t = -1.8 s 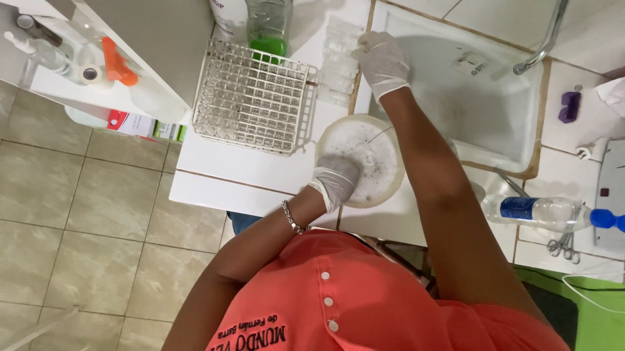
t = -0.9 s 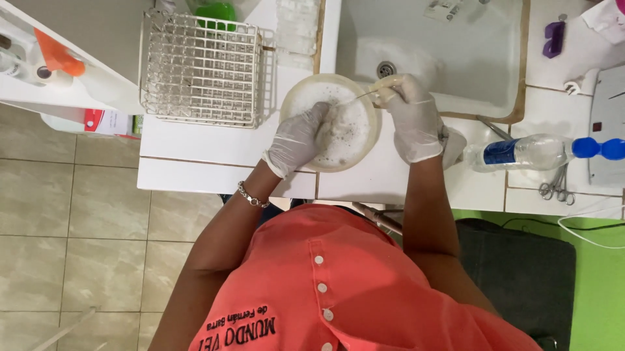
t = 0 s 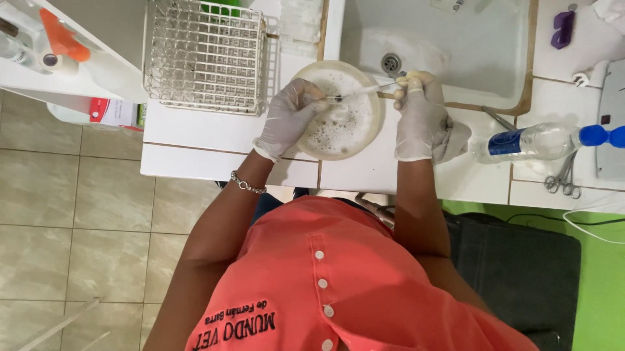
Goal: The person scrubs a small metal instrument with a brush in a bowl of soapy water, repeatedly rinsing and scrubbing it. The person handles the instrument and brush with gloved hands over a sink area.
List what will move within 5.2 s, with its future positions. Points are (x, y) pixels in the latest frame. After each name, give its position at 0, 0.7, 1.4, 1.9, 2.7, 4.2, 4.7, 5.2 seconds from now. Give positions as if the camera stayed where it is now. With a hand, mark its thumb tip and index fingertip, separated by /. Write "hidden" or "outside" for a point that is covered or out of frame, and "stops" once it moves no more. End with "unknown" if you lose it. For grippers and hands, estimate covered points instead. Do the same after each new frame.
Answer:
thin wire test tube brush: (369, 90) (370, 86) (355, 85) (382, 74) (373, 75) (332, 95) (339, 91) hidden
small clear test tube: (317, 101) (318, 99) (319, 97) (326, 98) (323, 97) (320, 98) (327, 96) (344, 88)
left hand: (328, 100)/(322, 91) (327, 95)/(333, 85) (321, 98)/(328, 86) (323, 101)/(330, 92) (317, 99)/(325, 92) (324, 102)/(325, 92) (324, 91)/(331, 89) (328, 118)/(326, 105)
right hand: (415, 79)/(411, 76) (423, 73)/(423, 68) (391, 78)/(387, 72) (432, 60)/(431, 58) (416, 61)/(413, 59) (326, 93)/(325, 93) (334, 95)/(339, 75) (336, 90)/(341, 85)

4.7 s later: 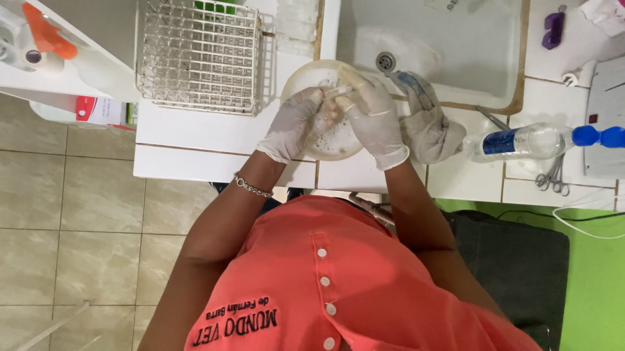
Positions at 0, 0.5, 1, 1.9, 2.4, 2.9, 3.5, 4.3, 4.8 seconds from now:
thin wire test tube brush: (342, 95) hidden hidden hidden hidden (348, 120) stops
small clear test tube: (327, 98) (346, 91) (306, 26) (297, 34) hidden hidden hidden hidden hidden
small clear test tube: hidden hidden hidden hidden (328, 109) (313, 87) (310, 82) (318, 85) (323, 89)
left hand: (324, 92)/(331, 90) (328, 119)/(326, 106) (309, 144)/(315, 138) (317, 147)/(322, 125) (330, 137)/(337, 114) (316, 80)/(317, 81) (309, 78)/(315, 71) (315, 87)/(326, 68) (318, 91)/(328, 76)
right hand: (335, 97)/(340, 77) (338, 92)/(343, 87) (314, 25)/(309, 18) (317, 32)/(301, 34) (353, 103)/(356, 99) (339, 132)/(344, 135) (330, 106)/(326, 95) (339, 108)/(326, 96) (356, 102)/(352, 70)

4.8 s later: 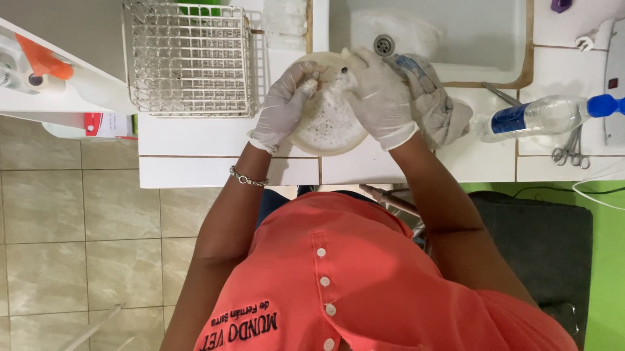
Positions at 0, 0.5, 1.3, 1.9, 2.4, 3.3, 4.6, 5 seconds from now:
thin wire test tube brush: (342, 90) (340, 93) (348, 68) (324, 81) (339, 72) (329, 81) (352, 112) (352, 112)
small clear test tube: (316, 80) (310, 80) (314, 84) (311, 89) (318, 87) (315, 90) (328, 84) (331, 90)
left hand: (311, 83)/(320, 66) (307, 82)/(313, 71) (315, 89)/(326, 81) (316, 87)/(325, 72) (316, 91)/(326, 77) (318, 91)/(327, 76) (321, 85)/(320, 78) (328, 90)/(328, 82)
right hand: (353, 90)/(346, 56) (345, 117)/(348, 121) (373, 49)/(371, 50) (325, 75)/(318, 74) (360, 47)/(355, 51) (334, 70)/(331, 71) (349, 78)/(350, 70) (334, 91)/(329, 78)

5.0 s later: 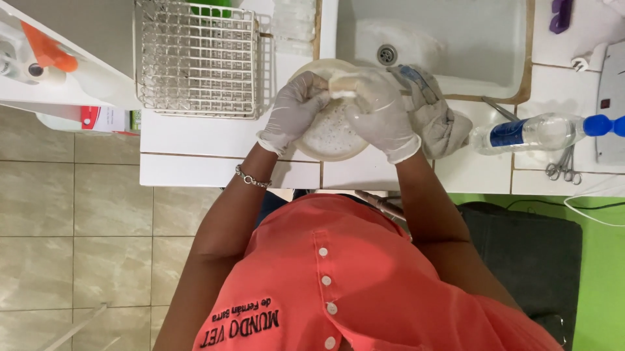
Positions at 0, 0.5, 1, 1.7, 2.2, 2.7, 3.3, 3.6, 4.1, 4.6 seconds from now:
thin wire test tube brush: (357, 117) (357, 117) (357, 117) (357, 117) (357, 117) (357, 117) (369, 115) (368, 116) (380, 87) (372, 87)
small clear test tube: (339, 95) (336, 87) (341, 94) (361, 66) (301, 9) (302, 12) hidden hidden hidden hidden
small clear test tube: hidden hidden hidden hidden hidden hidden (328, 94) (335, 98) (337, 103) (336, 103)
left hand: (336, 94)/(335, 87) (321, 88)/(321, 81) (337, 104)/(341, 100) (334, 117)/(337, 105) (319, 147)/(323, 137) (335, 100)/(319, 86) (329, 97)/(332, 88) (342, 96)/(340, 91) (341, 101)/(343, 92) (343, 104)/(344, 96)
right hand: (341, 95)/(337, 83) (355, 94)/(361, 84) (339, 99)/(342, 96) (363, 66)/(363, 64) (308, 10)/(305, 8) (317, 14)/(318, 18) (379, 107)/(376, 105) (383, 109)/(385, 106) (416, 71)/(412, 78) (412, 68)/(402, 79)

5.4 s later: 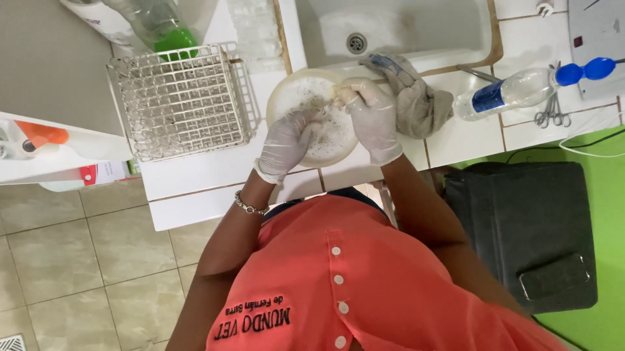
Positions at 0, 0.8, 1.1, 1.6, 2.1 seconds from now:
thin wire test tube brush: (330, 102) (325, 106) (344, 95) (338, 104) (321, 92)
right hand: (337, 88)/(336, 93) (342, 87)/(338, 89) (376, 69)/(371, 72) (366, 70)/(361, 73) (346, 82)/(344, 80)

